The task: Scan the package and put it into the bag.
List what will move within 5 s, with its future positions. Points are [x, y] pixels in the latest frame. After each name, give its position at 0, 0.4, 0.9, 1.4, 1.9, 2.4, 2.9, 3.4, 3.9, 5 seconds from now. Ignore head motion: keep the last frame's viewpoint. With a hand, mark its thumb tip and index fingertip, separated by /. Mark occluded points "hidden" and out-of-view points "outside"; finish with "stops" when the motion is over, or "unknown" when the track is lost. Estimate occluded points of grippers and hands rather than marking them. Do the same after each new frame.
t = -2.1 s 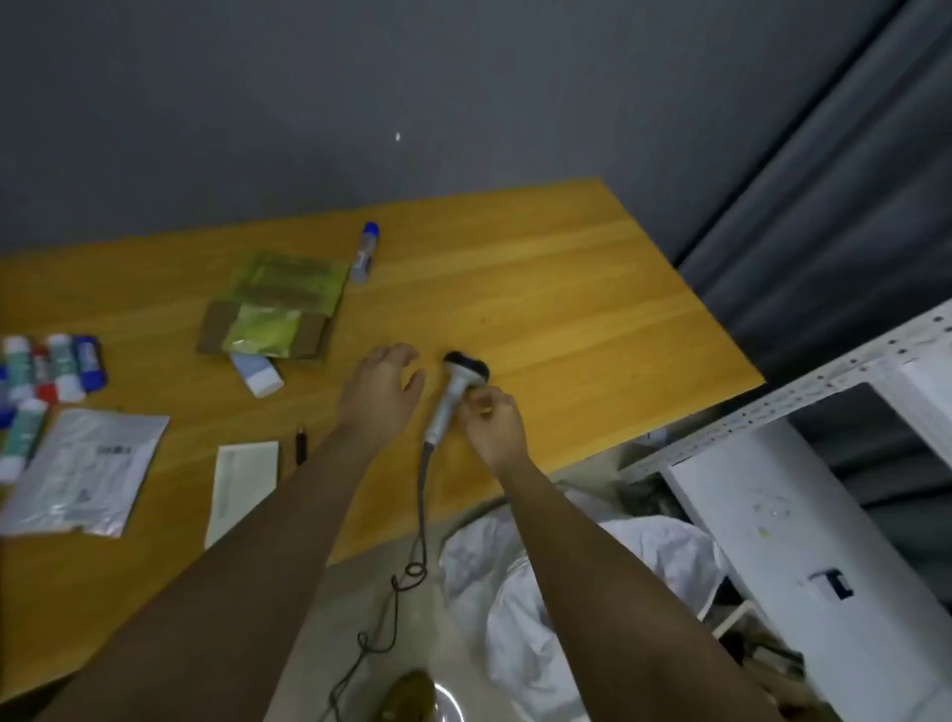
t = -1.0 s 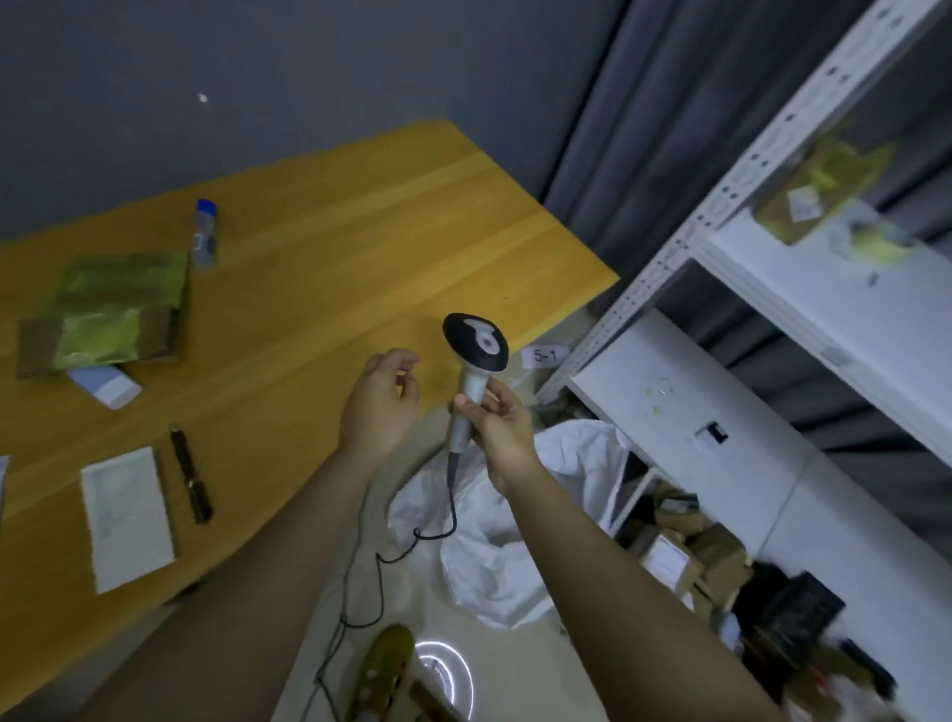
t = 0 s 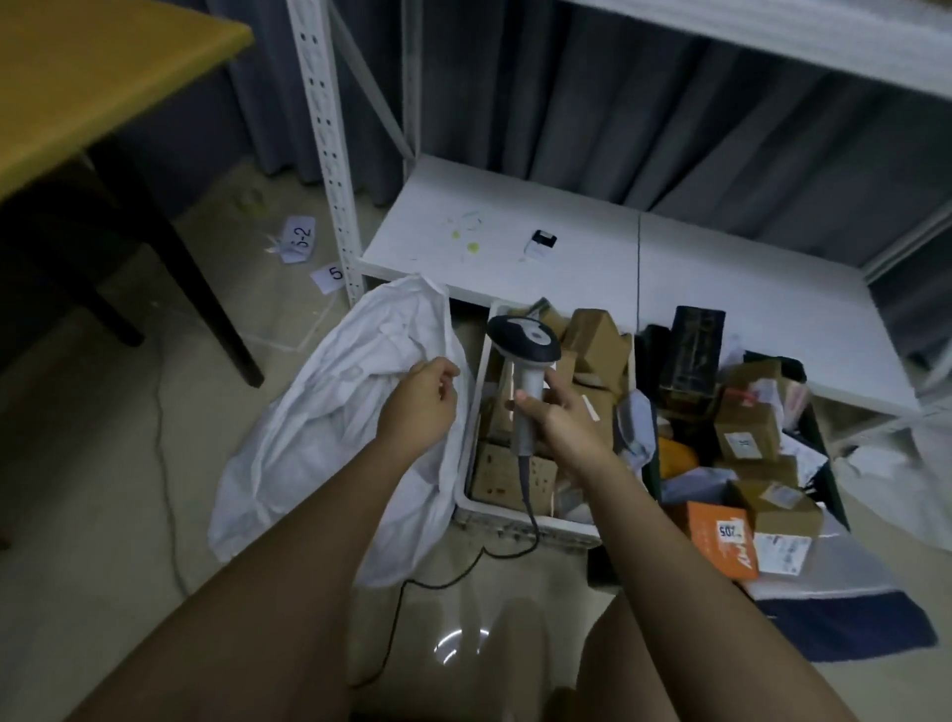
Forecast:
corded barcode scanner: [525, 369] [602, 424] [603, 409] [591, 388] [577, 420] [495, 475] [482, 471] [490, 439] [540, 427] [593, 461]
flat cardboard box marked 3-3: [510, 390] [510, 390] [538, 396] [539, 374] [478, 371] [381, 372] [371, 373] [346, 406] [369, 418] [385, 426]
cardboard box with printed doodles: [510, 479] [510, 479] [510, 479] [510, 479] [510, 479] [510, 479] [510, 479] [510, 479] [510, 479] [494, 440]
left hand: [445, 381]/[455, 372] [491, 441]/[502, 433] [511, 409]/[492, 392] [522, 385]/[510, 372] [460, 417]/[434, 389] [380, 438]/[337, 410] [369, 434]/[326, 410] [349, 446]/[305, 437] [418, 412]/[404, 398] [486, 449]/[464, 430]
right hand: [516, 390]/[522, 364] [583, 432]/[590, 412] [592, 402]/[601, 399] [585, 384]/[589, 382] [556, 426]/[560, 413] [461, 487]/[481, 504] [455, 484]/[472, 498] [470, 440]/[475, 454] [520, 429]/[524, 440] [559, 454]/[569, 447]

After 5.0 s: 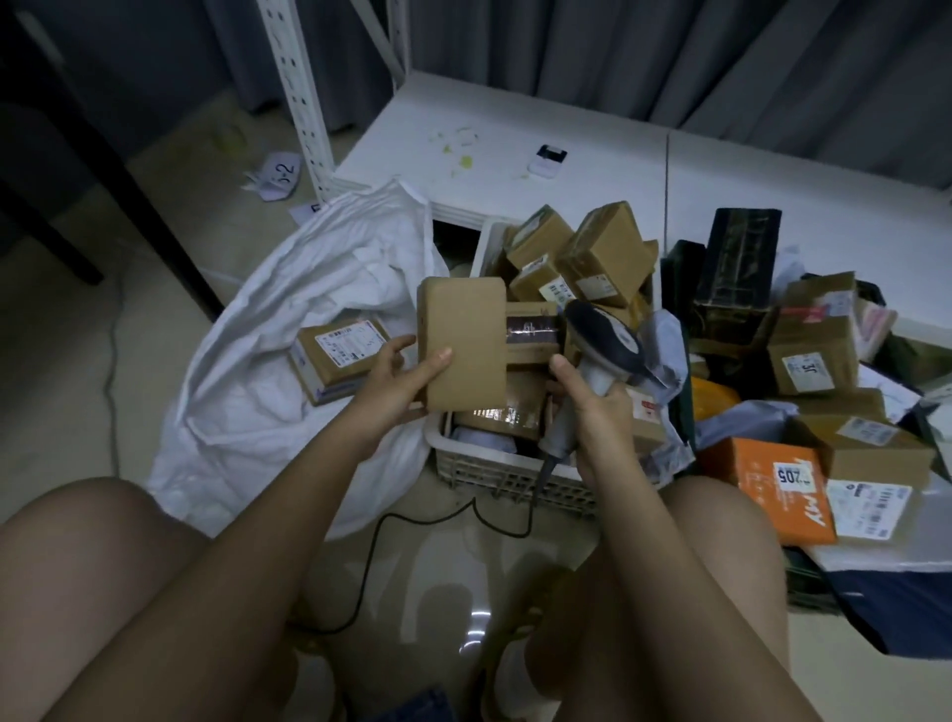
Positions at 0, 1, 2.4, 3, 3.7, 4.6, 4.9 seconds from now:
corded barcode scanner: [598, 365] [454, 341] [512, 355] [642, 323] [603, 302] [466, 342] [443, 377]
cardboard box with printed doodles: [463, 344] [393, 365] [322, 327] [411, 316] stops
small cardboard box with black tape: [531, 330] [531, 330] [531, 330] [523, 322] [489, 316] [375, 349] [353, 349]
left hand: [446, 347]/[424, 332] [344, 394]/[321, 369] [317, 333]/[283, 333] [512, 348]/[499, 302] [491, 334]/[473, 312] [326, 385]/[314, 341] [297, 372]/[285, 337]
right hand: [549, 356]/[567, 355] [412, 365]/[428, 341] [476, 368]/[484, 377] [607, 336]/[611, 345] [564, 307]/[579, 302] [438, 356]/[444, 369] [440, 407]/[449, 410]

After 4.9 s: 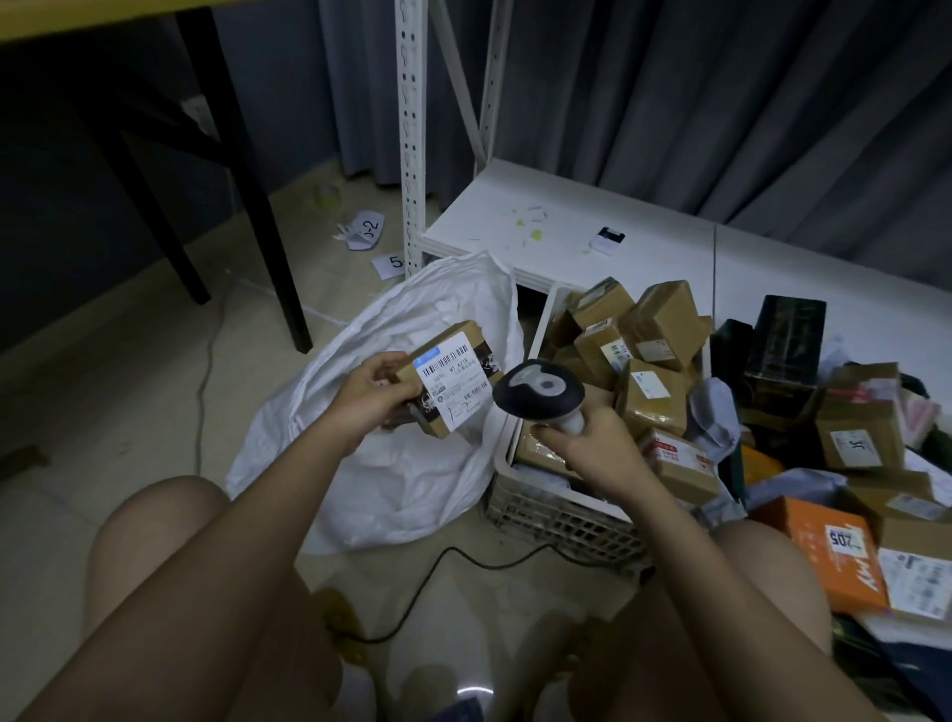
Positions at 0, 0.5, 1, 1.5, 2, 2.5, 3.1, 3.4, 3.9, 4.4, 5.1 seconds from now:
corded barcode scanner: [544, 403] [548, 416] [568, 400] [662, 384] [764, 395] [778, 400] [736, 382] [671, 418] [617, 440] [626, 423] [566, 418]
small cardboard box with black tape: [449, 378] [450, 371] [410, 345] [469, 367] stops
large taped cardboard box marked 2-3: [653, 399] [653, 399] [653, 399] [653, 399] [678, 386] [671, 381] [612, 340] [571, 412] [540, 429] [532, 418] [483, 390]
left hand: [419, 388]/[410, 359] [416, 378]/[407, 348] [403, 353]/[386, 340] [520, 390]/[515, 373] [676, 424]/[631, 391] [687, 416]/[636, 365] [595, 360]/[549, 306] [538, 475]/[579, 404] [513, 424]/[486, 426] [498, 432]/[473, 409] [470, 420]/[449, 379]
right hand: [538, 429]/[548, 431] [527, 449]/[541, 452] [539, 414]/[548, 422] [635, 387]/[646, 389] [731, 401]/[741, 416] [740, 401]/[745, 415] [699, 383]/[707, 396] [644, 412]/[647, 421] [575, 460]/[593, 462] [605, 436]/[608, 442] [527, 439]/[548, 449]

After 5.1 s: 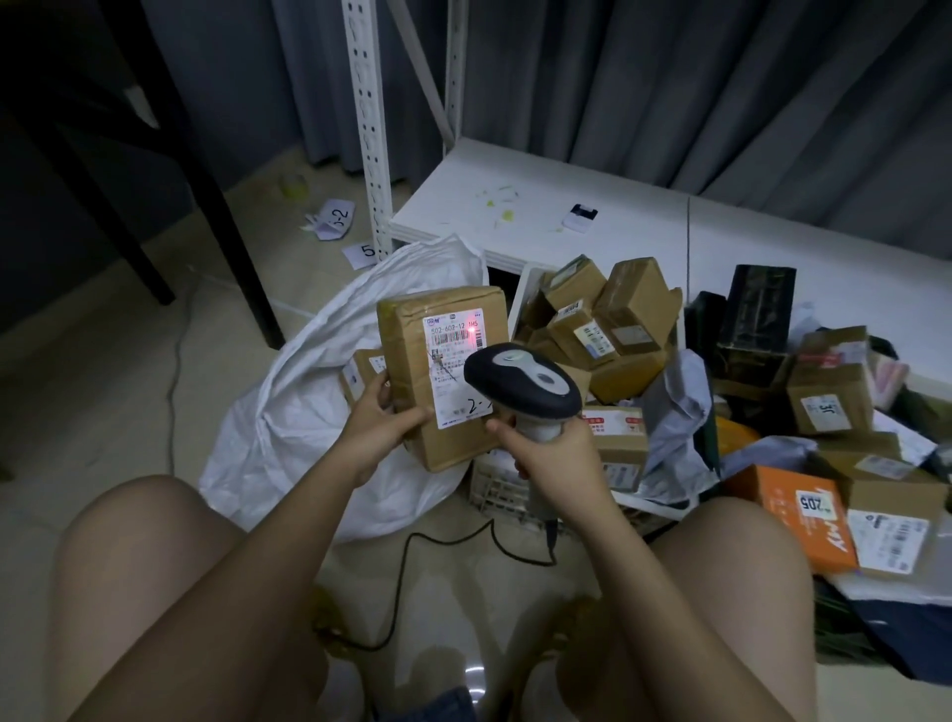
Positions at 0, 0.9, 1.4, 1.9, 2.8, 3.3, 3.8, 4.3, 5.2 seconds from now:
corded barcode scanner: [528, 399] [523, 364] [664, 379] [713, 386] [599, 378] [546, 376] [536, 383] [548, 368] [530, 335]
large taped cardboard box marked 2-3: [446, 375] [386, 333] [438, 375] stops
cardboard box with red-and-white tape: [616, 438] [616, 438] [616, 438] [615, 432] [502, 392] [439, 346] [429, 337] [397, 343] [404, 324]
left hand: [435, 407]/[412, 366] [382, 354]/[346, 326] [548, 392]/[546, 358] [611, 461]/[600, 396] [474, 392]/[451, 385] [421, 361]/[378, 326] [409, 353]/[365, 310] [380, 352]/[332, 322] [406, 343]/[398, 332]
right hand: [490, 423]/[510, 431] [495, 370]/[505, 381] [630, 375]/[637, 384] [680, 391]/[692, 403] [557, 386]/[570, 381] [526, 392]/[536, 399] [502, 409]/[524, 427] [515, 384]/[528, 404] [506, 342]/[512, 345]

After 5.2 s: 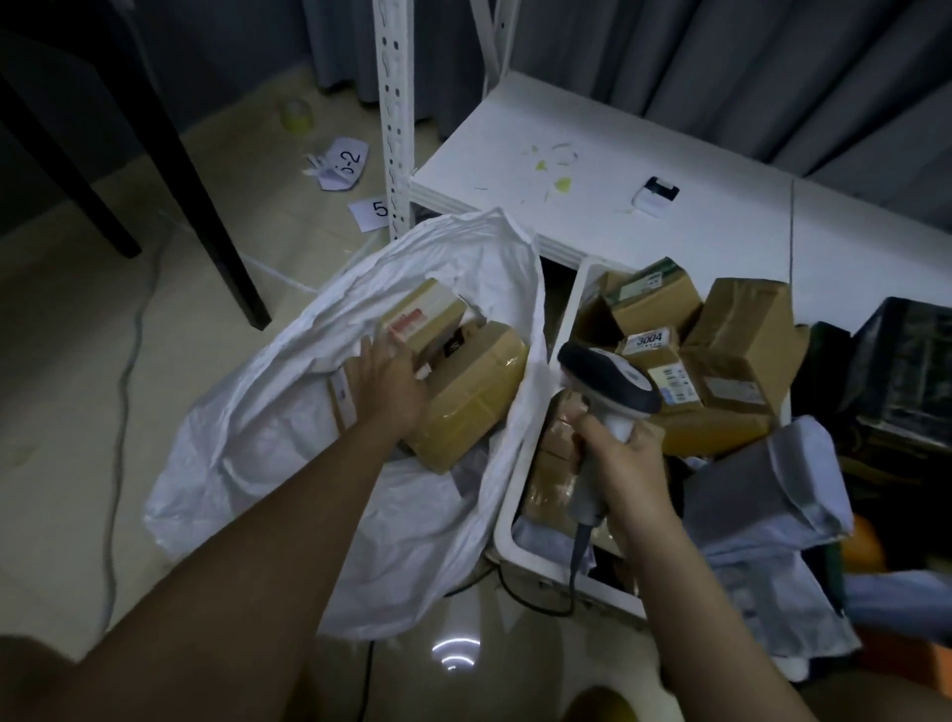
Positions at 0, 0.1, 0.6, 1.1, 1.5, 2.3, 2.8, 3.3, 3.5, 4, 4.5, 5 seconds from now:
corded barcode scanner: [608, 402] [637, 397] [791, 476] [788, 521] [791, 497] [787, 530] [674, 459] [533, 464] [534, 495] [553, 505] [534, 492] [509, 465]
flat peach mailer labeled 4032: hidden hidden [674, 585] [667, 569] [723, 526] [540, 628] [384, 609] [370, 432] [394, 420] [411, 420] stops
left hand: [419, 368]/[410, 349] [430, 375]/[434, 359] [596, 460]/[593, 418] [658, 523]/[626, 500] [670, 484]/[665, 481] [428, 479]/[373, 387] [284, 476]/[283, 461] [318, 395]/[314, 409] [340, 391]/[338, 402] [355, 395]/[353, 408] [351, 398]/[350, 408] [350, 404]/[346, 414]
right hand: [570, 407]/[578, 412] [594, 398]/[602, 406] [738, 475]/[750, 483] [745, 521]/[756, 537] [753, 495]/[747, 497] [636, 550]/[678, 555] [536, 505]/[581, 458] [491, 492]/[505, 516] [461, 517]/[497, 582] [490, 520]/[525, 599] [478, 510]/[504, 565] [454, 488]/[483, 539]

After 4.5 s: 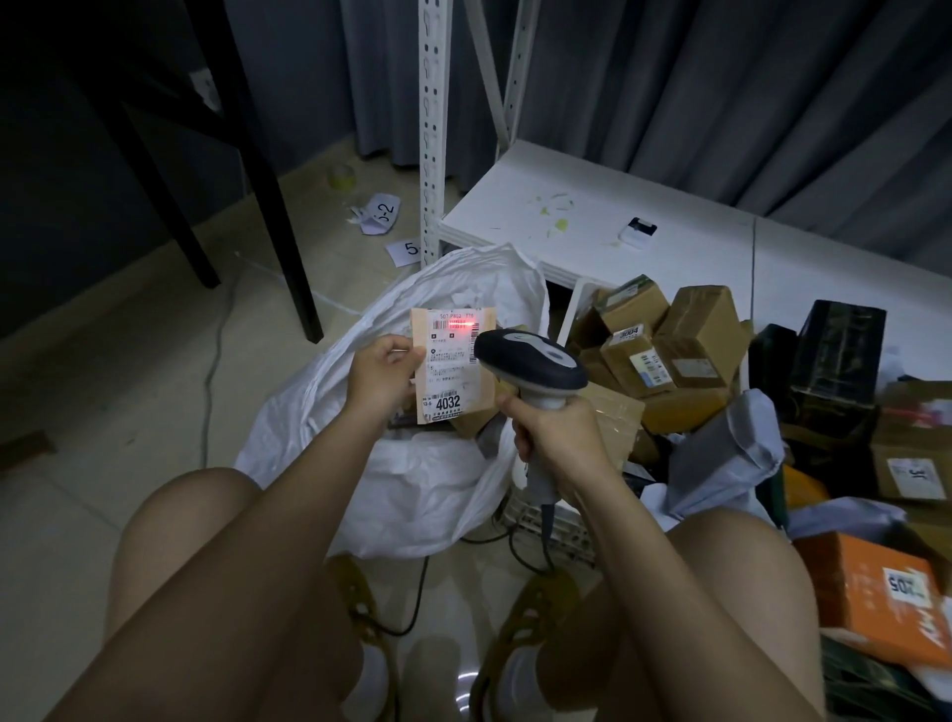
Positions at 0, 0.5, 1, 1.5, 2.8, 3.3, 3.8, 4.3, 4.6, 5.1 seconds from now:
corded barcode scanner: [535, 381] [520, 370] [564, 375] [557, 367] [663, 420] [711, 405] [654, 345] [625, 394] [642, 377] [621, 416]
flat peach mailer labeled 4032: [454, 363] [450, 370] [394, 365] [422, 387] [406, 405] stops
taped cardboard box marked 6-4: [614, 414] [614, 414] [614, 414] [614, 414] [594, 417] [614, 386] [545, 381] [517, 415] [549, 388] [533, 429]
left hand: [417, 348]/[418, 351] [416, 354]/[415, 357] [377, 346]/[379, 352] [419, 393]/[424, 378] [580, 403]/[578, 380] [587, 345]/[577, 333] [522, 366]/[504, 325] [471, 399]/[468, 383] [522, 382]/[535, 388] [528, 433]/[501, 415]
right hand: [502, 398]/[519, 420] [487, 389]/[506, 413] [538, 384]/[545, 400] [532, 378]/[538, 391] [642, 409]/[644, 423] [677, 400]/[693, 396] [611, 357]/[626, 342] [586, 398]/[596, 392] [588, 396]/[597, 397] [587, 429]/[598, 423]

